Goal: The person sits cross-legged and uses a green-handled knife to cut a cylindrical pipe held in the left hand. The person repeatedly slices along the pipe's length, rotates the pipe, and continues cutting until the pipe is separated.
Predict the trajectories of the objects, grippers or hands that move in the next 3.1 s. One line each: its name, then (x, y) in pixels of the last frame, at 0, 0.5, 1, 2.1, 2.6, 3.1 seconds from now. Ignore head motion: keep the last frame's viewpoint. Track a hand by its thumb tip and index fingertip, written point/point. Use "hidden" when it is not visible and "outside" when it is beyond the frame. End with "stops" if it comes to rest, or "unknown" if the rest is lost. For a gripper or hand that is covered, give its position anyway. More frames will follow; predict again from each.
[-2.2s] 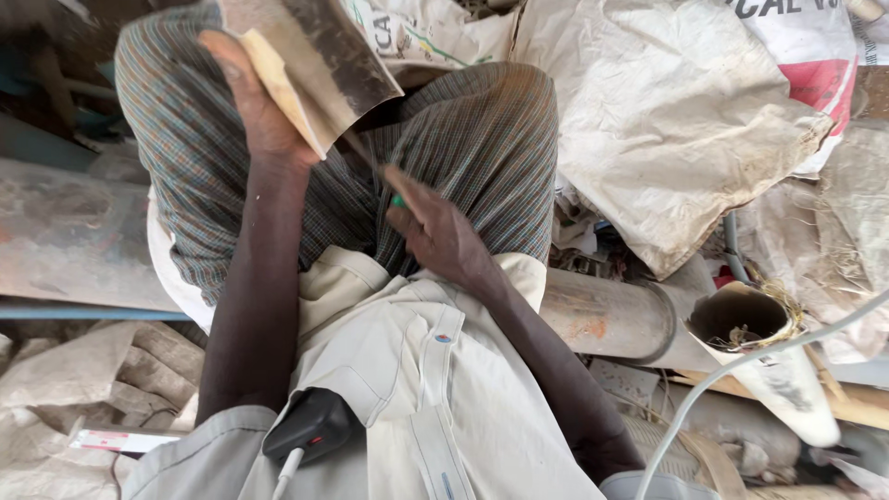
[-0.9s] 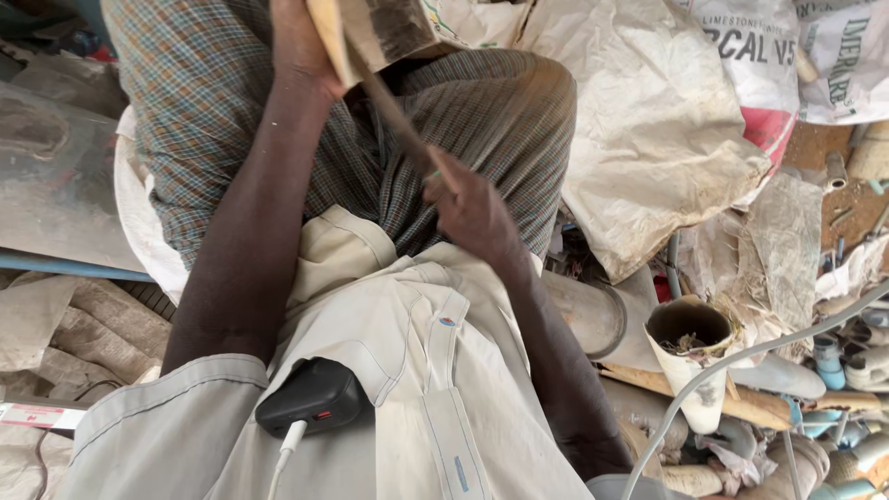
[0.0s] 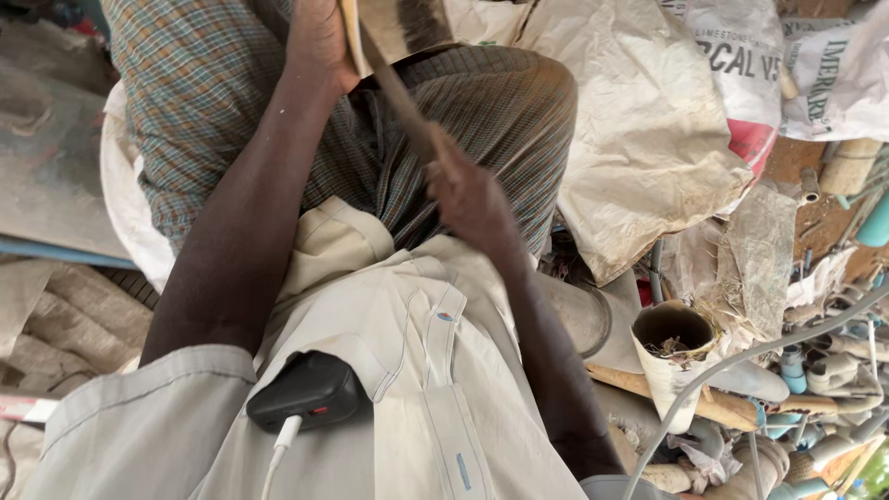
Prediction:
green-handled knife: (413, 122) (442, 101) (419, 102) (450, 91) (438, 114) (429, 123)
right hand: (437, 160)/(441, 122) (452, 138)/(457, 108) (441, 138)/(445, 105) (458, 131)/(459, 99) (452, 147)/(453, 135) (452, 153)/(452, 147)

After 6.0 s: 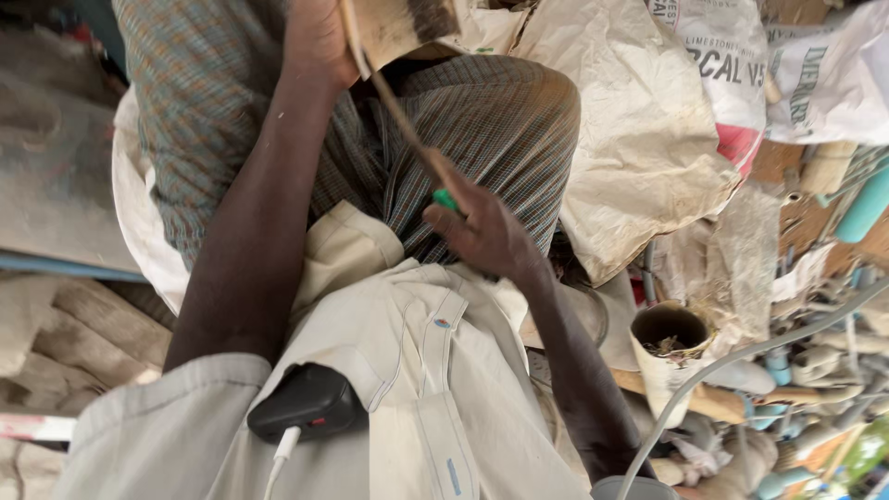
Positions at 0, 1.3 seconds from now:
green-handled knife: (413, 142) (455, 111)
right hand: (433, 208)/(432, 148) (467, 160)/(473, 123)

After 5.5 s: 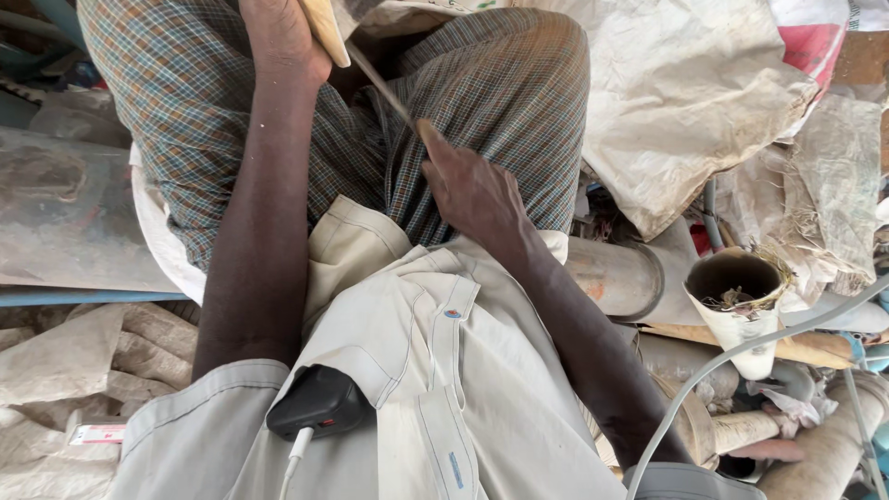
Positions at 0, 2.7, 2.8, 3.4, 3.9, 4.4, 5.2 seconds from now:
dirty cream split pipe section: (340, 17) hidden (352, 23) (355, 26) (355, 24) (349, 14) outside
green-handled knife: (406, 117) (405, 122) (408, 113) (395, 108) (394, 103) (399, 100) (388, 120)
right hand: (426, 163)/(428, 113) (426, 169)/(426, 125) (420, 159)/(423, 112) (405, 154)/(411, 107) (400, 147)/(408, 97) (407, 142)/(413, 92) (415, 166)/(414, 123)

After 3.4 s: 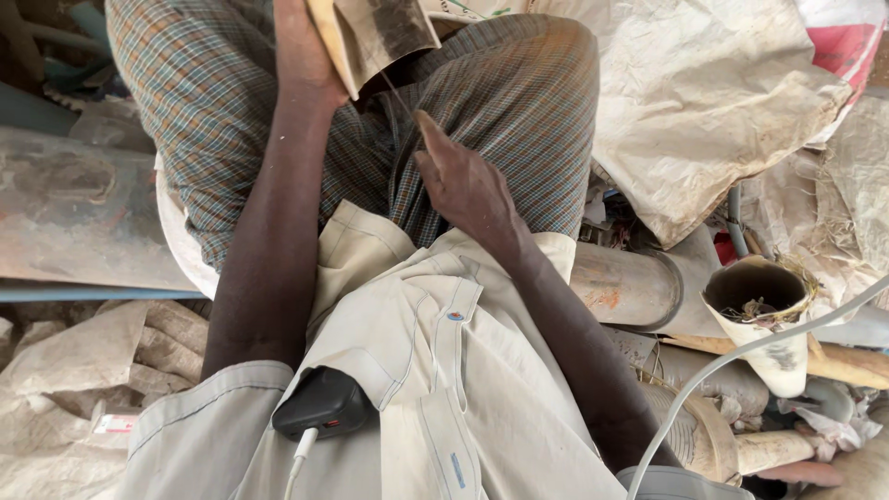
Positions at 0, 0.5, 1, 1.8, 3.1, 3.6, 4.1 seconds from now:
dirty cream split pipe section: (372, 31) (373, 29) (367, 19) outside (354, 15) stops
green-handled knife: (408, 111) (408, 106) (413, 103) (402, 122) (407, 102) (409, 104) (433, 102)
right hand: (418, 157)/(425, 110) (413, 150)/(422, 100) (420, 144)/(427, 95) (428, 169)/(427, 125) (420, 148)/(426, 104) (421, 147)/(425, 99) (439, 148)/(444, 105)

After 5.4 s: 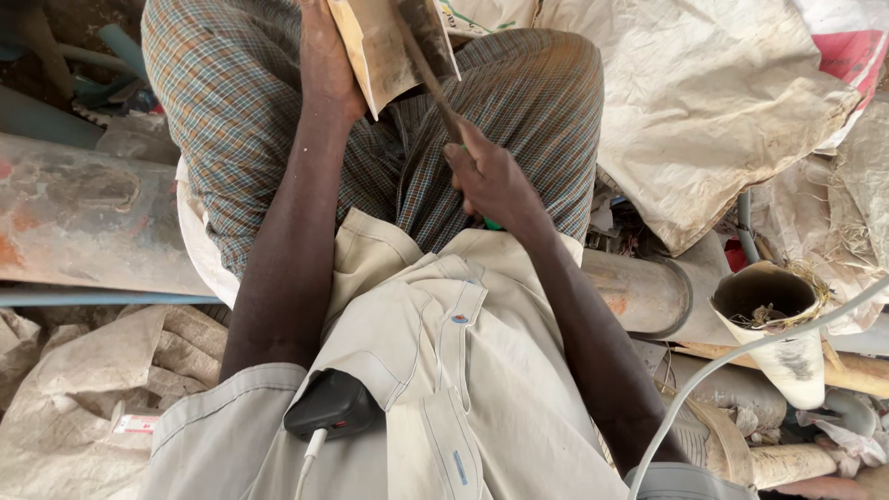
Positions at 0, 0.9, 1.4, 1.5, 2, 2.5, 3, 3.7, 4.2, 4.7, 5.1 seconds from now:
green-handled knife: (443, 108) (407, 125) (412, 129) (419, 130) (418, 129) (423, 120) (433, 117) (422, 123) (425, 122) (442, 112) (429, 138)
left hand: (304, 4)/outside (333, 1)/outside outside outside outside/(372, 20) outside/(365, 24) outside/(368, 24) outside/(362, 23) outside/(356, 17) (353, 0)/(358, 16) outside/(348, 4)
right hand: (447, 149)/(450, 115) (422, 157)/(424, 121) (427, 162)/(423, 131) (433, 162)/(433, 130) (434, 166)/(432, 144) (438, 153)/(436, 146) (446, 149)/(443, 140) (436, 160)/(436, 161) (441, 153)/(439, 146) (451, 148)/(451, 138) (447, 169)/(444, 168)

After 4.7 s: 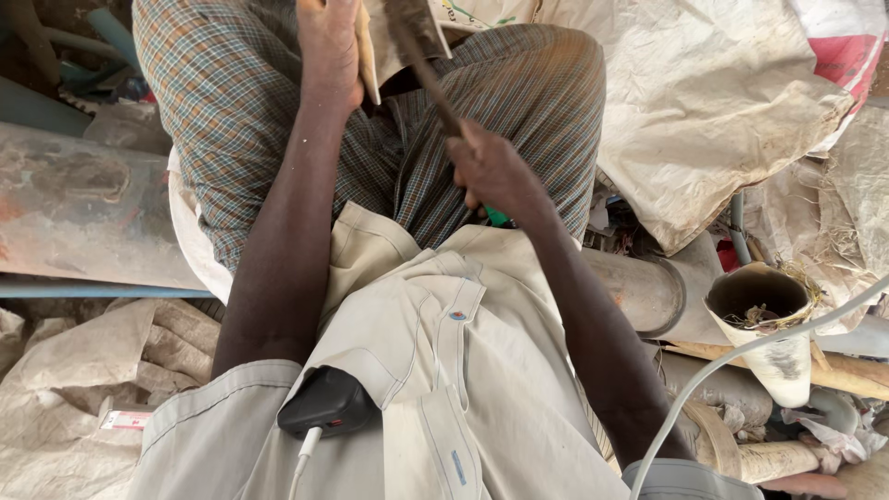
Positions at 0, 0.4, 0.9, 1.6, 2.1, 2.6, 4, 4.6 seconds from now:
green-handled knife: (442, 106) (429, 132) (418, 129) (448, 108) (429, 123) (423, 128) (431, 130) (430, 130)
left hand: outside/(356, 4) outside outside outside outside outside outside outside
right hand: (451, 143)/(451, 132) (447, 165)/(444, 163) (434, 164)/(431, 151) (459, 140)/(460, 120) (449, 154)/(452, 159) (442, 156)/(447, 168) (449, 161)/(451, 171) (446, 165)/(451, 178)

